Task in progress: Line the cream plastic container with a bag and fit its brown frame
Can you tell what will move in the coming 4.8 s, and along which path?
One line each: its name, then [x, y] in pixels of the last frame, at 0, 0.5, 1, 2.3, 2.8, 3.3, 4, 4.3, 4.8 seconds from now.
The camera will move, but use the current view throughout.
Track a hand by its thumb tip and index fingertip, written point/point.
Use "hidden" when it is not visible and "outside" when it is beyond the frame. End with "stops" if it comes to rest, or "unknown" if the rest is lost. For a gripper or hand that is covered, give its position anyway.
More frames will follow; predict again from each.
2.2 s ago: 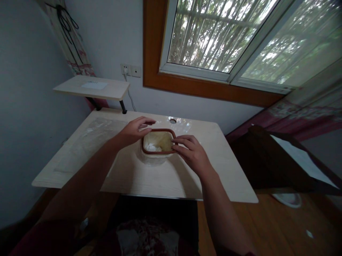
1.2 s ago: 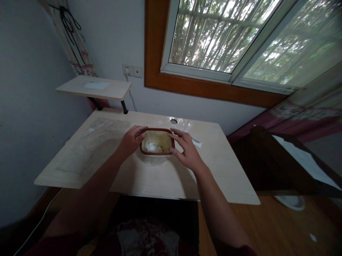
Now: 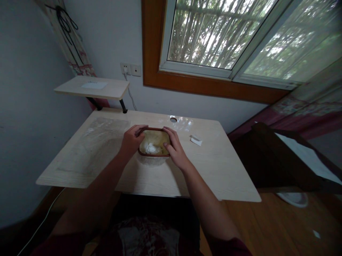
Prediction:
folded white tissue: [196, 141] [196, 141] [196, 141] [196, 141] [196, 141] [196, 141] [195, 139] [194, 139] [183, 143]
left hand: [144, 134]/[149, 127] [144, 133]/[148, 126] [144, 132]/[147, 126] [163, 148]/[160, 149] [149, 150]/[151, 150] [152, 149]/[151, 148] [162, 165]/[156, 156] [161, 158]/[158, 154] [166, 147]/[166, 142]
right hand: [166, 143]/[163, 129] [165, 139]/[163, 127] [167, 141]/[164, 129] [181, 148]/[179, 143] [182, 148]/[178, 145] [182, 149]/[179, 146] [190, 148]/[191, 142] [193, 147]/[194, 141] [200, 147]/[189, 145]

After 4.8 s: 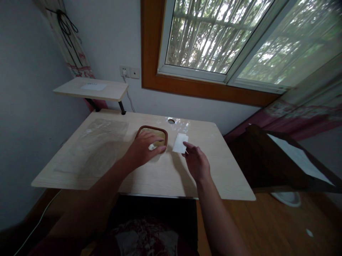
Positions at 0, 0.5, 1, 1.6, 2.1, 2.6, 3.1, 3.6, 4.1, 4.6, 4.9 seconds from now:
brown plastic frame: [152, 139] [152, 139] [152, 139] [152, 139] [152, 139] [146, 138] [80, 120] [84, 120] [95, 120] stops
cream plastic container: [152, 144] [152, 144] [152, 144] [152, 144] [152, 144] [147, 143] [90, 127] [95, 127] [100, 127] stops
folded white tissue: [181, 143] [129, 130] [105, 135] [108, 134] [109, 135] [109, 135] [109, 135] hidden hidden hidden hidden
left hand: [164, 147]/[164, 142] [124, 131]/[123, 130] [105, 134]/[103, 130] [112, 134]/[112, 129] [137, 153]/[140, 142] [133, 150]/[134, 148] [89, 133]/[83, 132] [95, 128]/[88, 125] [105, 128]/[102, 126] stops
right hand: [196, 147]/[186, 145] [182, 149]/[173, 146] [179, 153]/[175, 152] [178, 154]/[173, 153] [176, 156]/[172, 154] [175, 157]/[170, 155] stops

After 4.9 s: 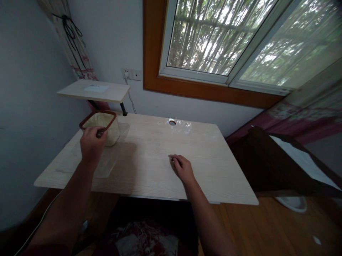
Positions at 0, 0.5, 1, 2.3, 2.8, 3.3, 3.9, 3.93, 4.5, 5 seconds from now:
left hand: [107, 132]/[105, 128] [105, 134]/[95, 126] unknown
right hand: [175, 159]/[170, 157] [174, 160]/[170, 157] [174, 160]/[169, 158] [174, 160]/[169, 158] [175, 159]/[171, 161] [175, 159]/[171, 161] [177, 156]/[171, 160] [178, 155]/[172, 160] [171, 145]/[172, 163] [162, 147]/[164, 162]

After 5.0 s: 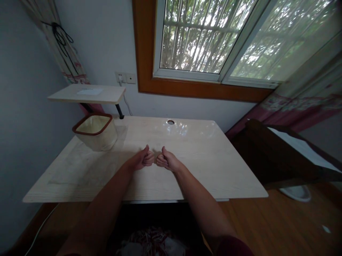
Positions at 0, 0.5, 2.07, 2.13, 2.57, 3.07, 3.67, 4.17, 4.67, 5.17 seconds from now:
brown plastic frame: [92, 124] [92, 124] [92, 124] [92, 124] [92, 124] [92, 123] [92, 123] [103, 120] [125, 122] [142, 128]
cream plastic container: [97, 133] [97, 133] [97, 133] [97, 133] [97, 133] [99, 131] [100, 132] [107, 131] [127, 130] [143, 134]
left hand: [149, 145]/[144, 159] [152, 147]/[146, 159] [150, 147]/[147, 150] [148, 145]/[146, 148] [133, 131]/[132, 131] [108, 129]/[104, 131] [105, 130]/[100, 132] [108, 131]/[106, 131] [118, 132]/[119, 130] [129, 134]/[131, 132]
right hand: [164, 145]/[167, 161] [164, 146]/[167, 162] [180, 139]/[179, 142] [178, 140]/[177, 142] [176, 141]/[175, 143] [174, 141]/[174, 143] stops

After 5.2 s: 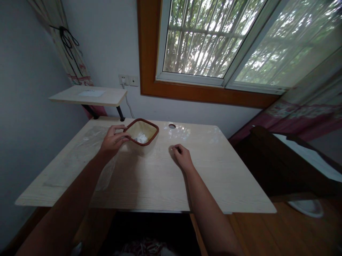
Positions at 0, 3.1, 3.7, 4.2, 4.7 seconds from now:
brown plastic frame: [141, 132] [159, 134] [159, 133] [157, 138] [158, 140]
cream plastic container: [142, 138] [159, 141] [159, 139] [157, 140] [158, 142]
left hand: [128, 138]/[130, 136] [152, 154]/[145, 136] [146, 138]/[149, 131] [151, 154]/[144, 137] [149, 154]/[145, 138]
right hand: [174, 148]/[172, 149] [164, 161]/[174, 137] [173, 143]/[173, 133] [162, 157]/[171, 137] [162, 157]/[171, 138]

